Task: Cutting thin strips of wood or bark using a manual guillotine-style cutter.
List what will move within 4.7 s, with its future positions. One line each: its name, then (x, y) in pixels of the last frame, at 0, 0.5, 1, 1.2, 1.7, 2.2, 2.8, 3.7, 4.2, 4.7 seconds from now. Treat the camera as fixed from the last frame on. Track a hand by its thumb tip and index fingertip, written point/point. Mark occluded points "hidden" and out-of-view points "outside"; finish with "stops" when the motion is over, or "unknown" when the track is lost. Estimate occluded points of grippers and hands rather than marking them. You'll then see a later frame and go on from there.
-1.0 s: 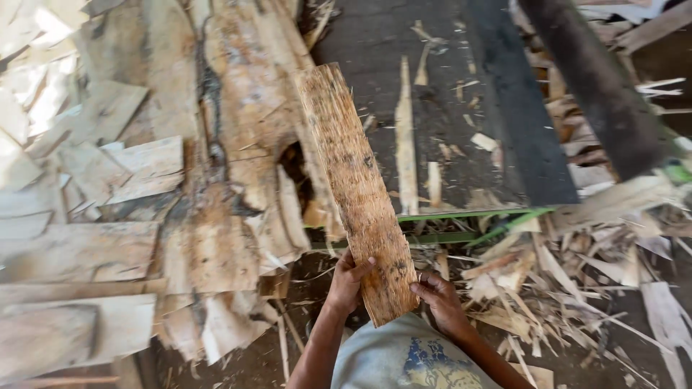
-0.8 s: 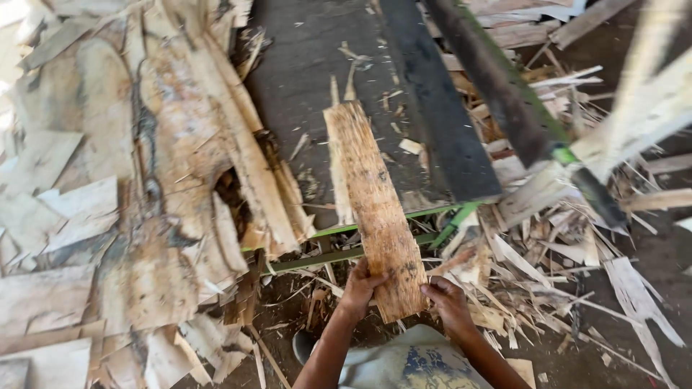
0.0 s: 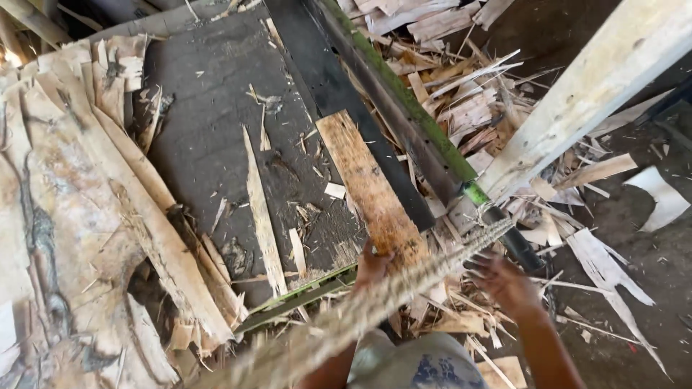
speckled orange-brown wood strip: (371, 194) (380, 154) (381, 143) (380, 142) (381, 139) (364, 142) (355, 173) (290, 267) outside outside
green cutter blade arm with handle: (409, 113) (422, 93) (418, 104) (423, 96) (413, 119) (414, 106) (427, 109) hidden hidden hidden
left hand: (394, 247)/(370, 229) (399, 210)/(369, 187) (398, 193)/(370, 172) (396, 193)/(368, 173) (391, 185)/(368, 169) (388, 192)/(372, 178) (379, 225)/(361, 218) (352, 337)/(334, 324) outside outside
right hand: (491, 252)/(480, 243) (494, 241)/(501, 217) (494, 251)/(498, 233) (505, 241)/(505, 222) (473, 246)/(477, 230) (485, 245)/(485, 226) (487, 237)/(489, 217) (396, 302)/(380, 289) outside (263, 348)/(258, 336)

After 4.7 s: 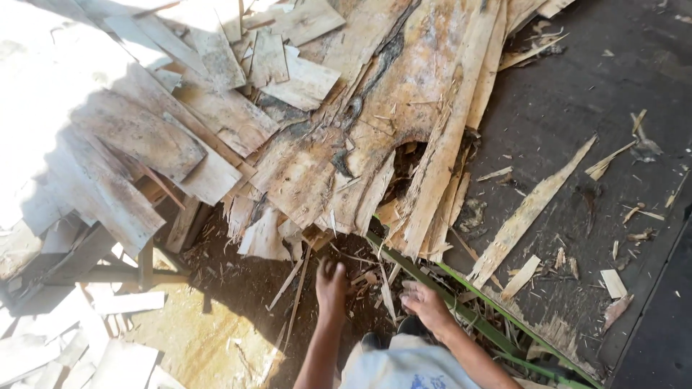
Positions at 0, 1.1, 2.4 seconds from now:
left hand: (341, 269)/(325, 260) (306, 238)/(307, 246) (289, 249)/(292, 261)
right hand: (404, 302)/(403, 288) (371, 176)/(376, 166) (361, 109)/(371, 113)

